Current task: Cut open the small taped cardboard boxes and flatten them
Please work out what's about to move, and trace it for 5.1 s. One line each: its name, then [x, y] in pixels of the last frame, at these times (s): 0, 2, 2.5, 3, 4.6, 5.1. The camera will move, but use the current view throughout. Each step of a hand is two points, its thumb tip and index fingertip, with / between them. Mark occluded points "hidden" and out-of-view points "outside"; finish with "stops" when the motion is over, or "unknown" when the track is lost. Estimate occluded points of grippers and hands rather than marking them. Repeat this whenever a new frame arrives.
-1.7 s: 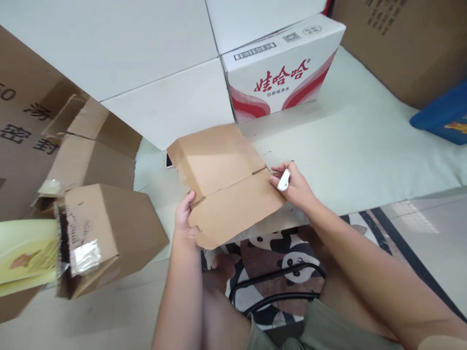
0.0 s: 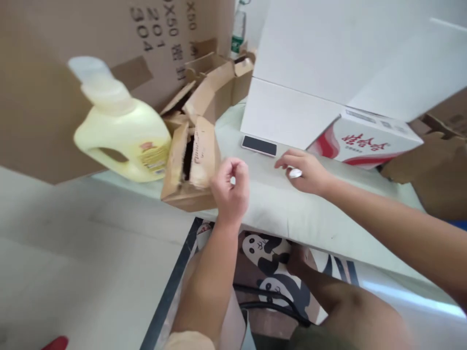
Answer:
small taped cardboard box with black print: [191, 165] [276, 192] [299, 195] [324, 186] hidden hidden
white utility knife: [295, 173] [323, 208] [303, 220] [385, 214] [377, 202] [407, 203]
left hand: [244, 165]/[248, 176] [266, 170]/[266, 164] [295, 212]/[302, 182] [316, 192]/[311, 178] unknown
right hand: [285, 174]/[274, 171] [303, 217]/[285, 208] [292, 219]/[287, 217] [348, 213]/[351, 202] [377, 194]/[349, 199] [380, 193]/[361, 195]

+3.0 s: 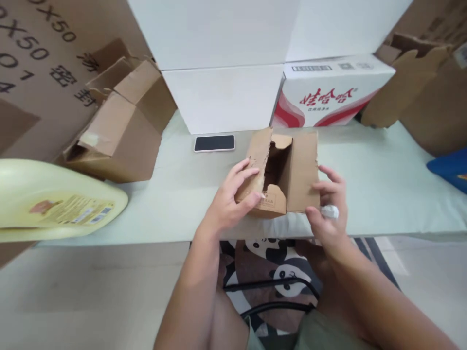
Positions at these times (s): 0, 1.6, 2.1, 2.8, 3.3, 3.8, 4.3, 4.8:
small taped cardboard box with black print: [281, 175] hidden hidden [236, 184] [235, 178] [226, 169] [236, 175] [258, 177]
white utility knife: [329, 211] [340, 178] [373, 171] [354, 174] [348, 178] [357, 182] [302, 183] [328, 168]
right hand: [303, 207]/[308, 189] [346, 162]/[318, 177] [345, 162]/[329, 168] [315, 175]/[314, 170] [308, 181]/[304, 176] [314, 181]/[305, 181] [297, 193]/[282, 177] [311, 182]/[294, 170]

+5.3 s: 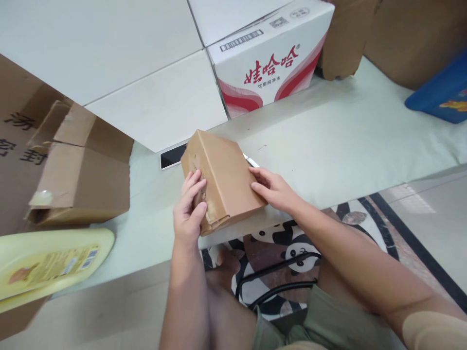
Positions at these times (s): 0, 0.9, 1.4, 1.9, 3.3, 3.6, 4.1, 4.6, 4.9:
small taped cardboard box with black print: [221, 181] [224, 178] [230, 173] [205, 173] [213, 164] [208, 164] [215, 161] [216, 164] [219, 172]
left hand: [207, 205]/[203, 183] [240, 209]/[222, 183] [241, 207]/[232, 192] [181, 197]/[161, 190] [196, 189]/[186, 182] [182, 187]/[183, 177] [176, 189]/[180, 194] [178, 192]/[178, 192] [190, 191]/[196, 191]
right hand: [251, 182]/[245, 172] [249, 205]/[247, 172] [261, 187]/[257, 176] [255, 183]/[250, 186] [244, 198]/[244, 188] [241, 205]/[240, 192] [244, 199]/[245, 188] [246, 198]/[247, 187] [250, 192]/[254, 187]

